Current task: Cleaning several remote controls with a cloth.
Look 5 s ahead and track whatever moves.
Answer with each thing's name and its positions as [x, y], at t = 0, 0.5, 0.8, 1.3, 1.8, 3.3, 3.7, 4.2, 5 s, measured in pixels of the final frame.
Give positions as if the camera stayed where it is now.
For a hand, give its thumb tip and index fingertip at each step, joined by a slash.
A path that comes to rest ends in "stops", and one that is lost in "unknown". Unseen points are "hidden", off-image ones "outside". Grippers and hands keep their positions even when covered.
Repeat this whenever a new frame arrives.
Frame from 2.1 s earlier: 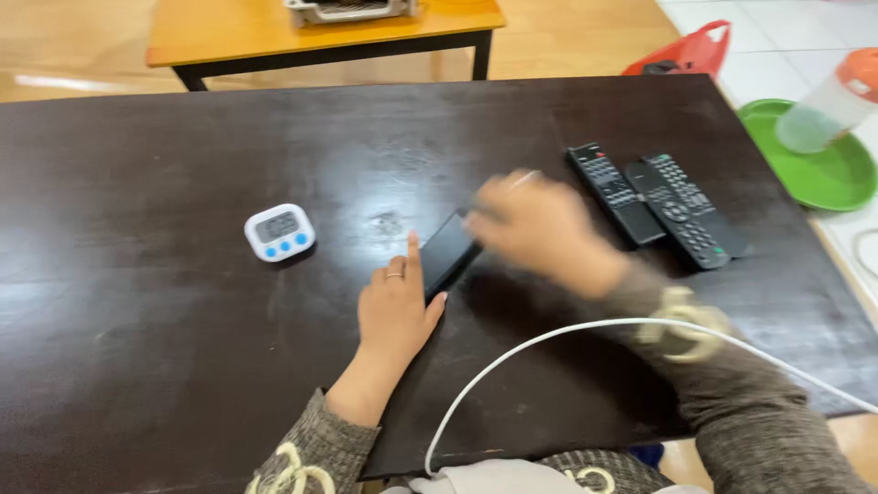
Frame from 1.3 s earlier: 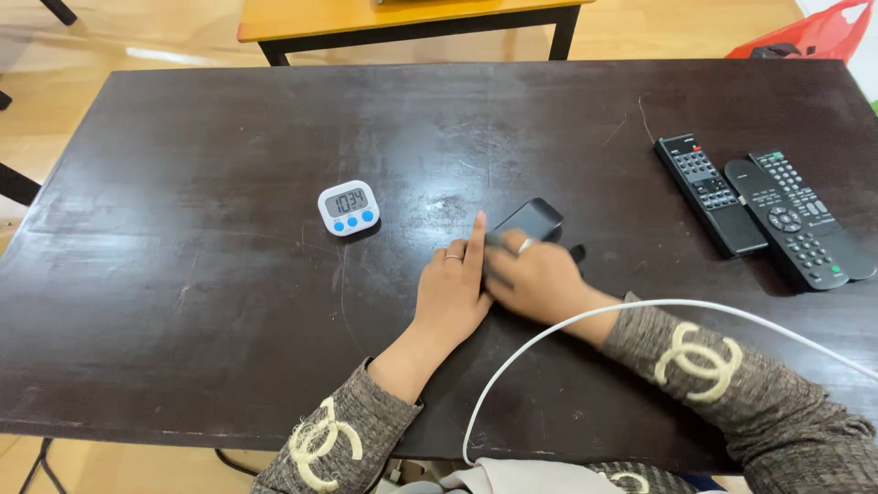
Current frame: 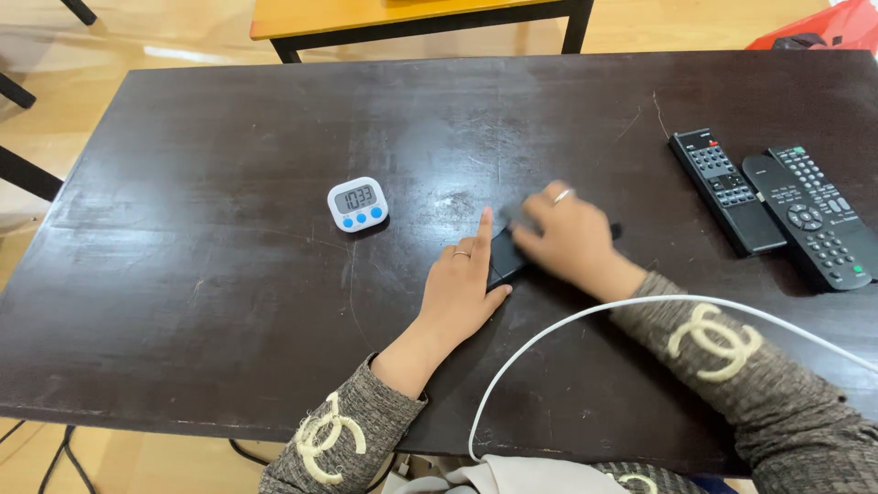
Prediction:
black remote control with red button: [510, 251] [532, 232] [527, 244] [516, 250] [539, 229] [508, 268] [521, 250] [508, 263] [512, 257]
grey cleaning cloth: [519, 220] [507, 264] [551, 204] [530, 210] [503, 252] [506, 245] [547, 189] [513, 224] [520, 212]
right hand: [515, 228]/[527, 214] [491, 284]/[499, 265] [537, 207]/[555, 196] [521, 217]/[532, 203] [493, 275]/[496, 251] [495, 261]/[488, 225] [538, 204]/[541, 171] [506, 237]/[503, 206] [514, 226]/[514, 195]

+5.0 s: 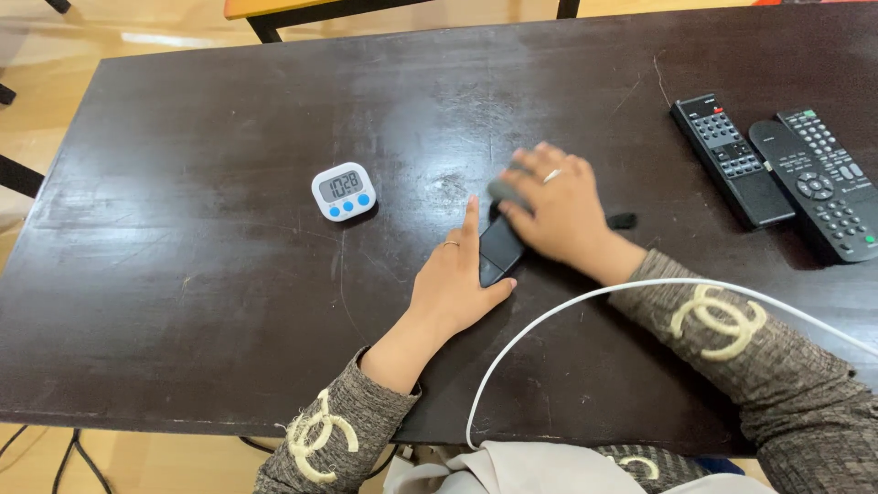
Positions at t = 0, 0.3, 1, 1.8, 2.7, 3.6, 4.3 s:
black remote control with red button: [505, 242] [512, 233] [515, 232] [510, 237] [533, 207] [491, 208] [504, 206]
grey cleaning cloth: [512, 195] [530, 174] [534, 169] [528, 172] [551, 240] [524, 175] [512, 176]
left hand: [510, 287]/[466, 197] [511, 288]/[467, 197] [511, 288]/[467, 197] [511, 290]/[467, 196] [504, 279]/[471, 194] [493, 266]/[454, 185] [495, 261]/[500, 200]
right hand: [506, 209]/[505, 177] [523, 188]/[527, 150] [528, 182]/[530, 151] [516, 189]/[523, 152] [484, 255]/[479, 229] [517, 196]/[519, 179] [511, 197]/[511, 181]

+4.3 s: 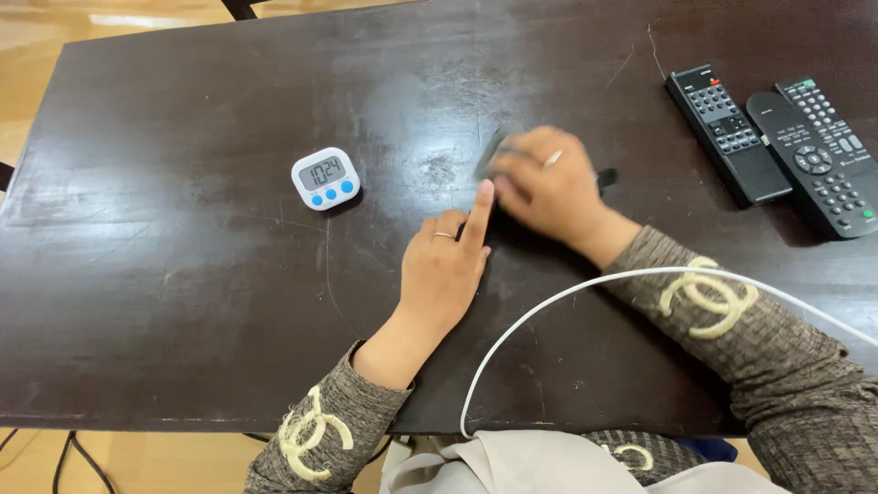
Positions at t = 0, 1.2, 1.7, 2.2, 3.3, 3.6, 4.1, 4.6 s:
black remote control with red button: [491, 192] [472, 187] [438, 279] [458, 294] [517, 186] [551, 173] [500, 210] [504, 212]
grey cleaning cloth: [499, 159] [554, 150] [493, 256] [510, 276] [607, 159] [485, 219] [557, 191] [590, 189]
left hand: [484, 249]/[486, 186] [454, 227]/[390, 154] [478, 282]/[434, 256] [484, 395]/[428, 254] [503, 249]/[489, 193] [483, 255]/[475, 244] [482, 245]/[464, 212] [483, 249]/[429, 176]
right hand: [499, 181]/[498, 164] [535, 136]/[544, 111] [495, 308]/[504, 276] [487, 339]/[501, 338] [576, 133]/[677, 50] [481, 259]/[469, 224] [526, 171]/[540, 153] [553, 168]/[559, 157]

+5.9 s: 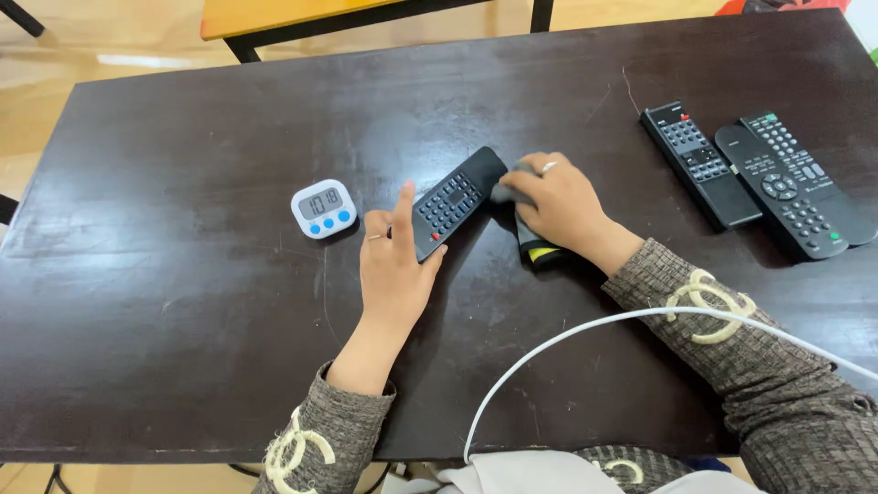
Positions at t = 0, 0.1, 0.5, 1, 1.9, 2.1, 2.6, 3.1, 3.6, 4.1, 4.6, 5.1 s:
black remote control with red button: [453, 203] [459, 205] [476, 222] [479, 219] [477, 218] [475, 214] [469, 212] [472, 219] [467, 221] [466, 217] [473, 215] [500, 218]
grey cleaning cloth: [531, 222] [532, 208] [513, 214] [516, 223] [526, 199] [525, 203] [523, 208] [526, 201] [517, 185] [517, 196] [506, 220] [494, 252]
left hand: [443, 251]/[405, 186] [450, 251]/[413, 190] [472, 262]/[448, 215] [473, 265]/[453, 216] [468, 261]/[462, 213] [464, 259]/[452, 205] [466, 260]/[418, 195] [463, 262]/[452, 203] [455, 256]/[427, 195] [450, 253]/[414, 190] [462, 259]/[417, 191] [473, 281]/[460, 213]
right hand: [522, 203]/[506, 182] [525, 184]/[520, 156] [510, 212]/[493, 199] [505, 225]/[490, 212] [529, 197]/[507, 182] [523, 201]/[508, 193] [525, 208]/[517, 210] [514, 199]/[495, 185] [514, 206]/[500, 200] [514, 221]/[510, 221] [498, 248]/[491, 241] [485, 275]/[470, 279]

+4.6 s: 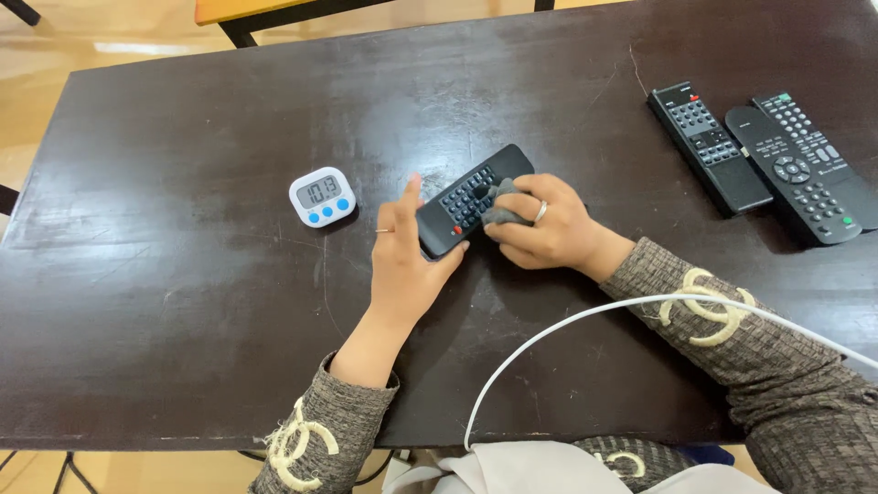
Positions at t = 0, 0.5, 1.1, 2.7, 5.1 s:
black remote control with red button: [472, 200] [500, 204] [505, 193] [426, 198] [446, 264]
grey cleaning cloth: [506, 206] [494, 238] [482, 221] hidden hidden
left hand: [462, 246]/[414, 177] [473, 268]/[458, 199] [469, 257]/[450, 190] [450, 241]/[382, 171] [447, 237]/[424, 183]
right hand: [499, 234]/[491, 227] [485, 262]/[470, 266] [466, 236]/[458, 194] [583, 125]/[575, 70] [828, 206]/[822, 144]

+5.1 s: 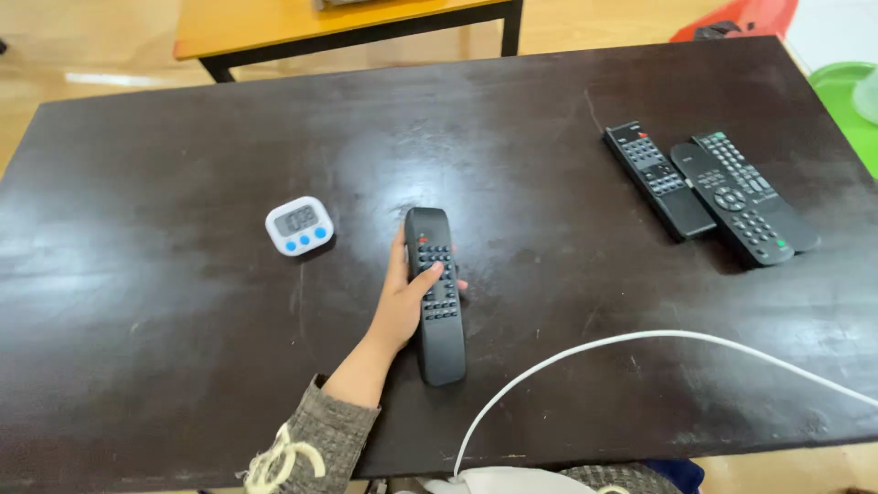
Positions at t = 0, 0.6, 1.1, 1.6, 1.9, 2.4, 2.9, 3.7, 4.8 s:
black remote control with red button: [436, 294] [449, 291] [458, 307] [448, 293] [452, 300] [455, 292] [453, 291] [433, 289] [424, 229]
grey cleaning cloth: hidden [468, 291] [488, 322] [484, 358] [485, 346] [472, 341] [457, 359] [452, 349] [540, 261]
left hand: [437, 268]/[414, 217] [433, 245]/[437, 221] [468, 272]/[455, 233] [456, 264]/[440, 220] [457, 265]/[448, 226] [459, 258]/[453, 227] [459, 265]/[448, 225] [431, 257]/[412, 219] [453, 284]/[438, 222]
right hand: [772, 236]/[761, 183] [452, 317]/[453, 294] [475, 339]/[477, 319] [473, 395]/[491, 383] [478, 372]/[472, 347] [477, 375]/[459, 331] [469, 387]/[441, 354] [472, 363]/[436, 341] [537, 278]/[538, 241]

